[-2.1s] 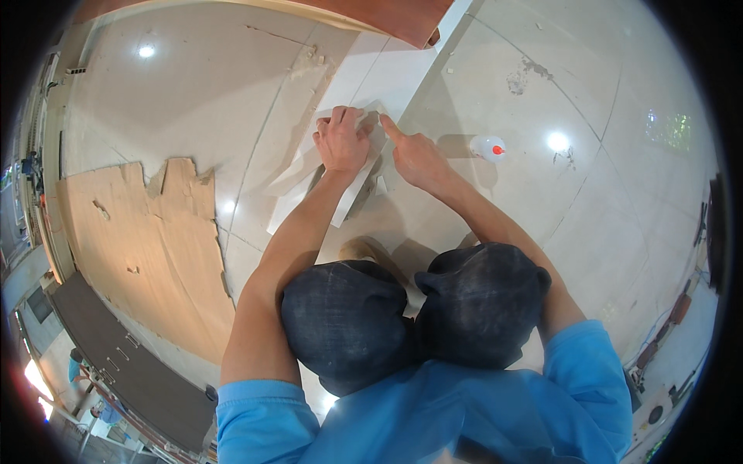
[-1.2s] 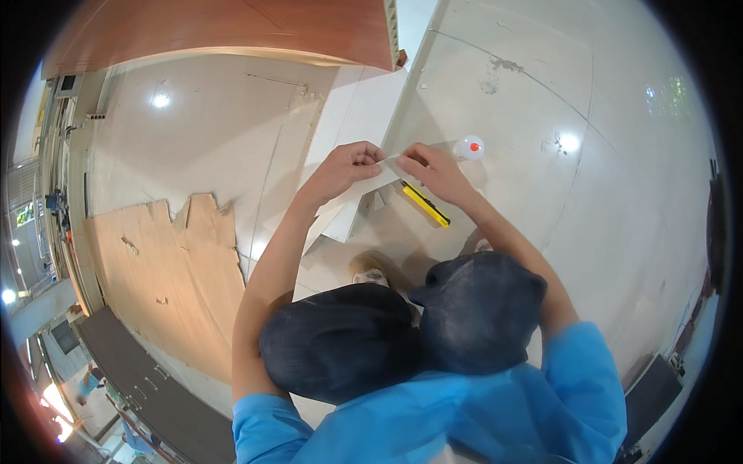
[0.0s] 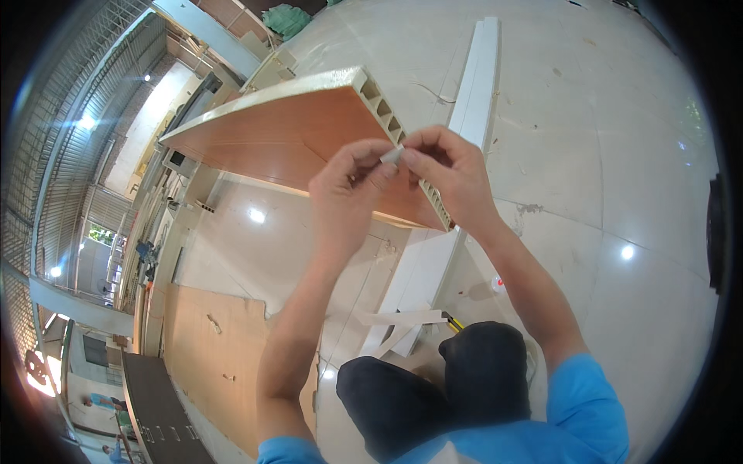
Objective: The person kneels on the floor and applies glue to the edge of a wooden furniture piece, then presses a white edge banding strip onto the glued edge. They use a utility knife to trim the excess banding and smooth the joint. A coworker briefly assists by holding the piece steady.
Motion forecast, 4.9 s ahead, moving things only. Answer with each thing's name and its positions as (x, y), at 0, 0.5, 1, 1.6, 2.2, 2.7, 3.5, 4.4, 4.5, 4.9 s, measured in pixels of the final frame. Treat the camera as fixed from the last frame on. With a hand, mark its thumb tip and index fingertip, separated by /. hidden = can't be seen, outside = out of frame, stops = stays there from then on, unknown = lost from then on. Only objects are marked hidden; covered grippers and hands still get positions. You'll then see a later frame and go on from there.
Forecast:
small white edge banding piece: (392, 155) (360, 86) (356, 88) (350, 89) (342, 94) (351, 93) (360, 92) (362, 87) (362, 88) (355, 97)
left hand: (388, 169)/(385, 145) (336, 109)/(336, 85) (354, 104)/(344, 83) (355, 96)/(350, 75) (339, 103)/(341, 79) (346, 79)/(353, 78) (349, 84)/(372, 79) (361, 86)/(368, 84) (360, 88)/(365, 84) (352, 85)/(358, 83)
right hand: (408, 153)/(404, 150) (370, 80)/(365, 79) (365, 103)/(361, 88) (369, 121)/(358, 90) (363, 115)/(353, 94) (360, 115)/(357, 92) (368, 107)/(370, 93) (373, 107)/(366, 91) (381, 109)/(366, 92) (373, 127)/(359, 100)

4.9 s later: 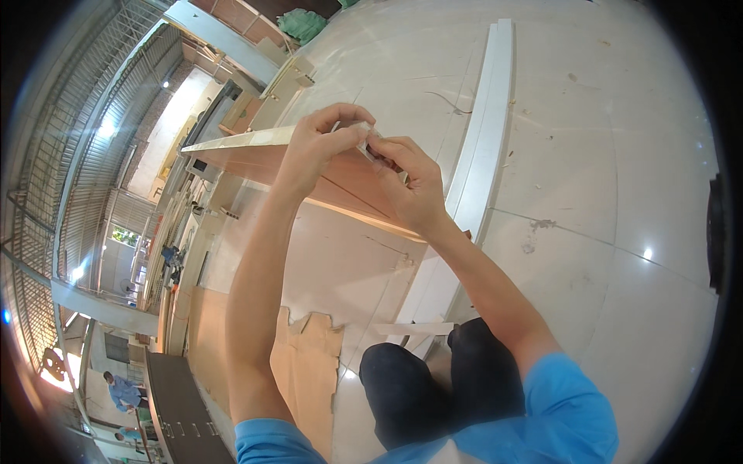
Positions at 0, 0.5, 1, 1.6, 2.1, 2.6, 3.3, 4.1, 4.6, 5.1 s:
small white edge banding piece: (365, 139) (362, 135) (374, 131) (376, 130) (380, 128) (379, 129) (373, 131) (378, 132) (374, 131) (376, 157)
left hand: (361, 129)/(367, 124) (369, 148)/(359, 117) (380, 140)/(352, 115) (385, 138)/(354, 117) (387, 136)/(361, 123) (385, 137)/(361, 121) (383, 139)/(348, 122) (378, 149)/(365, 133) (378, 148)/(358, 129) (381, 174)/(371, 168)
right hand: (383, 167)/(368, 141) (400, 165)/(371, 144) (397, 132)/(384, 126) (383, 118)/(382, 120) (391, 121)/(388, 120) (386, 118)/(390, 121) (398, 134)/(378, 125) (390, 128)/(385, 135) (386, 130)/(385, 139) (387, 157)/(383, 161)

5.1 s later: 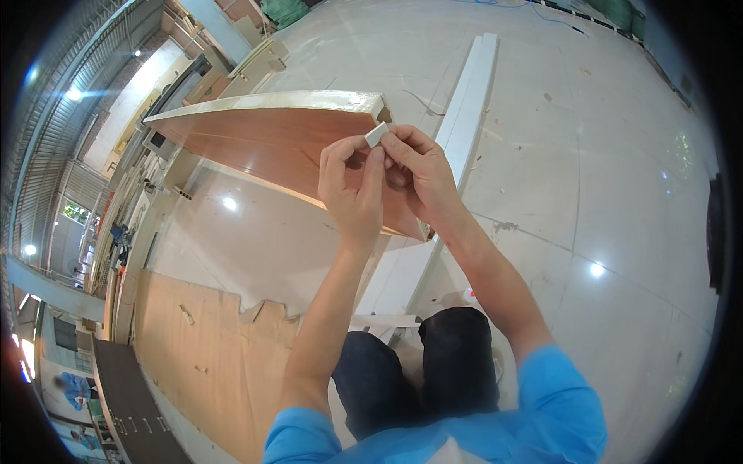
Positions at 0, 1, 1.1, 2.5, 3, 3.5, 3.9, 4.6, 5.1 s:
small white edge banding piece: (376, 135) (381, 109) (381, 109) (372, 110) (374, 108) (372, 109) (368, 109) (370, 107) (372, 96)
left hand: (378, 152)/(369, 145) (372, 127)/(351, 112) (374, 124)/(352, 110) (377, 119)/(363, 103) (378, 118)/(366, 103) (380, 119)/(365, 107) (378, 119)/(356, 105) (378, 118)/(358, 102) (376, 110)/(360, 96)
right hand: (389, 135)/(383, 140) (384, 125)/(386, 103) (384, 125)/(386, 102) (383, 112)/(381, 106) (385, 111)/(384, 111) (382, 115)/(377, 97) (385, 115)/(374, 102) (386, 108)/(376, 104) (518, 157)/(515, 139)

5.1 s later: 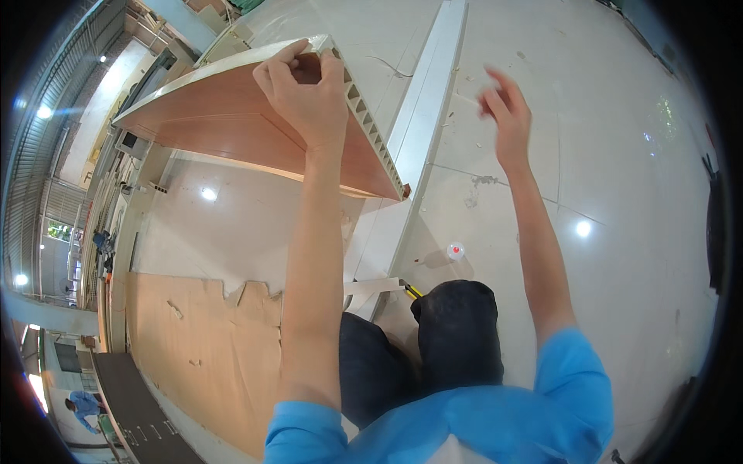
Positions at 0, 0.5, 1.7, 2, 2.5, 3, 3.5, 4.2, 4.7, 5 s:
white glue bottle with red nozzle: (455, 251) (455, 251) (421, 13) (378, 59) (382, 76) (382, 74) (387, 94) (391, 32) (387, 98) (389, 97)
small white edge banding piece: (322, 45) (304, 47) (357, 69) (360, 66) (359, 64) (356, 65) (355, 74) (353, 70) (354, 78) (355, 78)
left hand: (327, 58)/(309, 46) (307, 57)/(288, 47) (361, 83)/(335, 64) (365, 77)/(339, 62) (363, 74)/(338, 58) (365, 73)/(341, 60) (362, 78)/(338, 68) (360, 79)/(334, 67) (356, 82)/(332, 72) (356, 85)/(330, 73)
right hand: (488, 99)/(483, 82) (469, 270)/(474, 254) (452, 78)/(433, 27) (406, 119)/(382, 62) (402, 129)/(379, 78) (396, 122)/(377, 80) (399, 138)/(375, 93) (413, 95)/(392, 45) (402, 140)/(380, 98) (404, 140)/(383, 104)

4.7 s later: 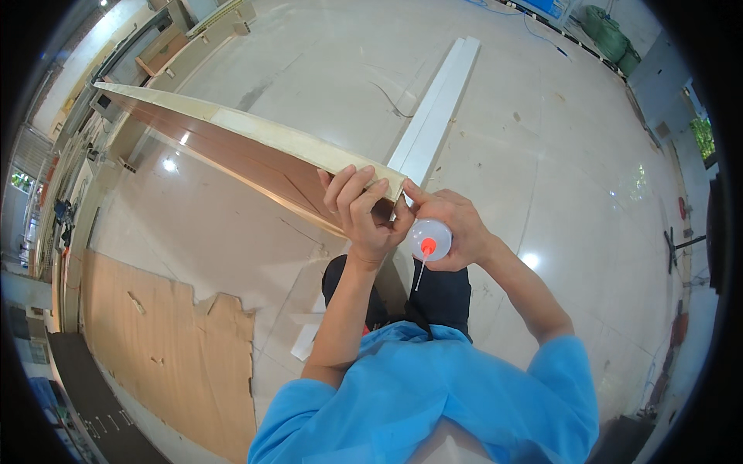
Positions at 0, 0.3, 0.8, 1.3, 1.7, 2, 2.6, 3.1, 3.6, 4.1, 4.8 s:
white glue bottle with red nozzle: (431, 240) (433, 240) (447, 221) (482, 165) (476, 156) (476, 152) (475, 145) (474, 138) (472, 136) (470, 135) (492, 156)
left hand: (398, 192)/(385, 187) (397, 195)/(383, 188) (398, 189)/(384, 184) (400, 190)/(360, 168) (394, 192)/(356, 171) (397, 189)/(356, 171) (402, 190)/(355, 171) (401, 189)/(355, 167) (401, 190)/(356, 169) (398, 191)/(355, 169) (396, 188)/(348, 166)
right hand: (421, 252)/(418, 221) (423, 255)/(419, 227) (435, 246)/(430, 199) (485, 176)/(472, 142) (484, 165)/(464, 134) (488, 163)/(466, 132) (487, 153)/(463, 122) (485, 145)/(463, 117) (488, 134)/(461, 118) (484, 122)/(459, 116) (477, 174)/(486, 137)

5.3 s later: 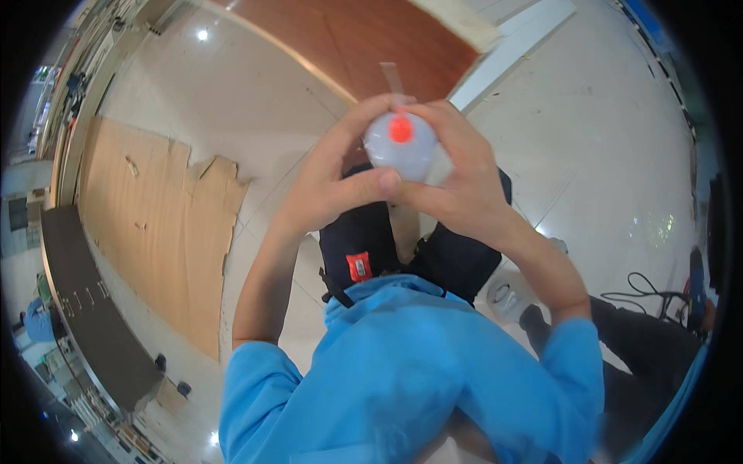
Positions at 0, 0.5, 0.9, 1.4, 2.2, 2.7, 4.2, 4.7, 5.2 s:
yellow utility knife: hidden (381, 244) (401, 224) (405, 192) (401, 194) (401, 195) (439, 192) stops
white glue bottle with red nozzle: (401, 145) (279, 192) (339, 197) (385, 215) (378, 218) (376, 223) (585, 72) (576, 72) (573, 66)
long white edge banding strip: (301, 201) (301, 201) (301, 201) (301, 201) (341, 187) (349, 186) hidden hidden hidden
left hand: (395, 178)/(384, 96) (291, 199)/(270, 177) (348, 205)/(339, 187) (391, 215)/(386, 210) (385, 214)/(380, 214) (382, 224)/(378, 214) (469, 62)/outside (423, 116)/(324, 34) (309, 166)/(280, 142)
right hand: (384, 184)/(398, 114) (372, 228)/(384, 211) (398, 237)/(404, 233) (410, 204)/(413, 193) (407, 204)/(409, 193) (406, 206)/(409, 195) (581, 98)/(587, 40) (574, 96)/(574, 41) (575, 95)/(571, 38)

